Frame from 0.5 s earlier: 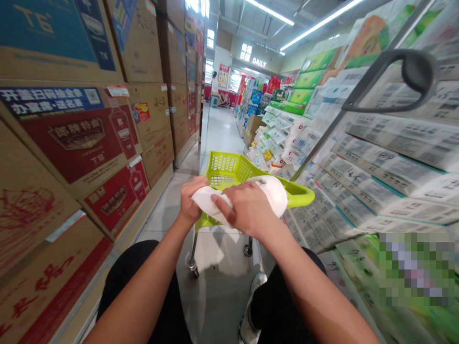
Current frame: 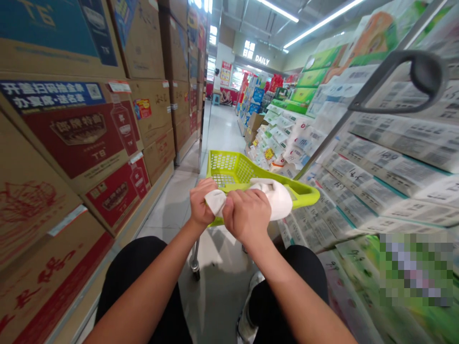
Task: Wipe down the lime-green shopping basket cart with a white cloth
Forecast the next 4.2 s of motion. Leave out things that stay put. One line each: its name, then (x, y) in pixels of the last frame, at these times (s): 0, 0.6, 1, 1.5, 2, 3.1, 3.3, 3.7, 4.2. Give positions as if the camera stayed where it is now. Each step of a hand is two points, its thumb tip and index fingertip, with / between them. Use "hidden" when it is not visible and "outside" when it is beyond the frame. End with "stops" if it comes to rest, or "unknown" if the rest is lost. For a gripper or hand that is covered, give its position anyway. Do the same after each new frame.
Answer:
lime-green shopping basket cart: (237, 179) (242, 177) (237, 177) (236, 178) (234, 187) (243, 193) (247, 194) (243, 186) (243, 190)
white cloth: (271, 195) (272, 191) (273, 195) (268, 191) (269, 191) (271, 203) (281, 191) (256, 208) (281, 193)
left hand: (220, 199)/(215, 206) (219, 194)/(226, 180) (212, 193)/(223, 182) (212, 190)/(221, 188) (215, 183)/(219, 189) (211, 187)/(218, 191) (209, 186)/(217, 190) (212, 190)/(220, 192) (207, 189)/(215, 191)
right hand: (225, 200)/(228, 205) (230, 192)/(236, 201) (228, 204)/(231, 206) (226, 198)/(230, 203) (267, 191)/(263, 178) (263, 189)/(261, 193) (283, 184)/(278, 188) (258, 205)/(248, 188) (276, 204)/(265, 187)

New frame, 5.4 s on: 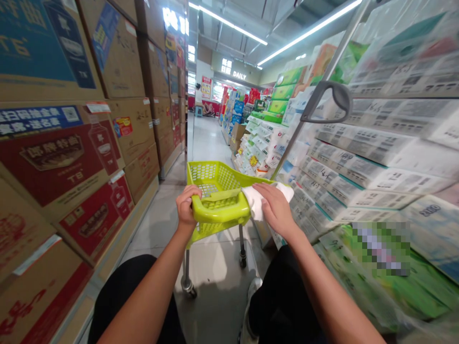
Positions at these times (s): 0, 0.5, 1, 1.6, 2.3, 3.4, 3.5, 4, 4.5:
lime-green shopping basket cart: (221, 199) (223, 200) (224, 199) (221, 198) (220, 197) (227, 190) (226, 189) (220, 193) (217, 197)
white cloth: (258, 199) (258, 202) (257, 203) (257, 205) (266, 204) (237, 211) (230, 216) (238, 206) (246, 202)
right hand: (263, 200)/(253, 189) (251, 193)/(251, 197) (251, 209)/(254, 199) (278, 192)/(280, 183) (291, 190)/(297, 181) (234, 207)/(238, 201) (220, 209)/(229, 204) (237, 211)/(234, 193) (244, 193)/(243, 189)

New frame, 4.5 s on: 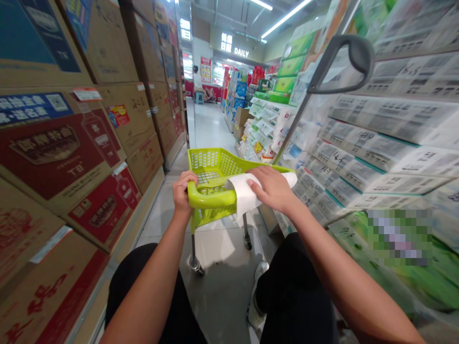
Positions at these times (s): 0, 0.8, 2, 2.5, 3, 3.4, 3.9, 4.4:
lime-green shopping basket cart: (219, 185) (223, 182) (235, 191) (229, 190) (226, 188) (226, 188) (223, 186) (226, 180)
white cloth: (250, 190) (240, 201) (269, 201) (271, 202) (272, 193) (272, 200) (267, 198) (307, 181)
left hand: (188, 182)/(196, 189) (189, 189)/(198, 194) (194, 187)/(201, 194) (191, 185)/(198, 194) (187, 183)/(194, 192) (187, 183)/(195, 191) (178, 179)/(192, 188) (138, 181)/(160, 175)
right hand: (247, 181)/(247, 176) (235, 195)/(236, 188) (258, 177)/(265, 189) (267, 182)/(275, 192) (279, 190)/(277, 187) (271, 179)/(278, 193) (277, 184)/(281, 197) (319, 176)/(312, 168)

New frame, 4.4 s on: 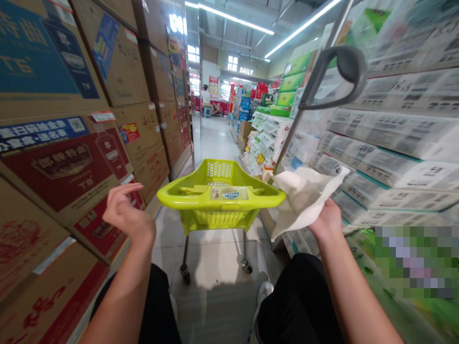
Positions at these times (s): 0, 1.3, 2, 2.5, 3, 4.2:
lime-green shopping basket cart: (219, 195) (198, 208) (214, 197) (221, 185) (224, 185) (216, 194)
white cloth: (305, 196) (225, 191) (246, 217) (221, 208) (219, 206) (245, 215)
left hand: (132, 197)/(154, 191) (164, 218)/(167, 211) (166, 193)/(179, 188) (187, 187)/(193, 183) (190, 190)/(196, 186) (167, 187)/(178, 186)
right hand: (318, 191)/(309, 182) (226, 195)/(221, 196) (255, 202)/(255, 208) (228, 198)/(231, 199) (219, 202)/(221, 196) (244, 209)/(253, 210)

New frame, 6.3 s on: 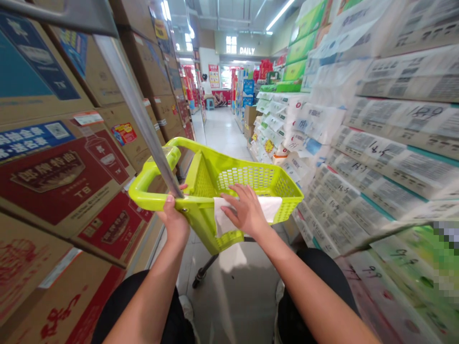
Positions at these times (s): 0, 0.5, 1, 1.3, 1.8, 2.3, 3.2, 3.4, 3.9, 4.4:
lime-green shopping basket cart: (219, 191) (215, 196) (218, 196) (215, 194) (215, 198) (221, 187) (212, 191) (202, 198) (209, 191) (205, 197)
white cloth: (240, 212) (242, 212) (263, 208) (257, 208) (244, 215) (216, 209) (202, 216) (243, 212) (197, 215) (251, 208)
left hand: (170, 198)/(184, 190) (162, 196)/(178, 192) (167, 192)/(178, 190) (169, 195)/(181, 190) (159, 195)/(172, 193) (177, 197)/(185, 194) (159, 201)/(159, 204) (142, 201)/(141, 204) (157, 203)/(161, 205) (157, 198)/(161, 200)
right hand: (225, 207)/(224, 196) (236, 205)/(244, 205) (267, 196)/(269, 197) (249, 203)/(254, 198) (244, 205)/(249, 203) (215, 208)/(221, 197) (209, 206)/(210, 203) (250, 198)/(250, 204) (196, 214)/(204, 202) (256, 194)/(257, 198)

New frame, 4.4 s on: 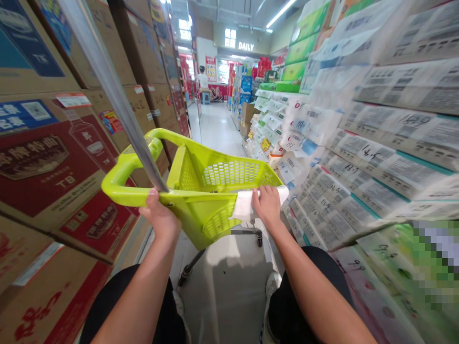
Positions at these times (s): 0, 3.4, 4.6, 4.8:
lime-green shopping basket cart: (203, 191) (218, 197) (219, 185) (218, 190)
white cloth: (248, 204) (254, 213) (234, 206) (262, 204)
left hand: (153, 190)/(157, 193) (162, 194)/(164, 196) (170, 182)/(168, 187) (172, 184)/(169, 187)
right hand: (253, 190)/(254, 194) (253, 198)/(260, 206) (244, 190)/(251, 198) (270, 190)/(273, 198)

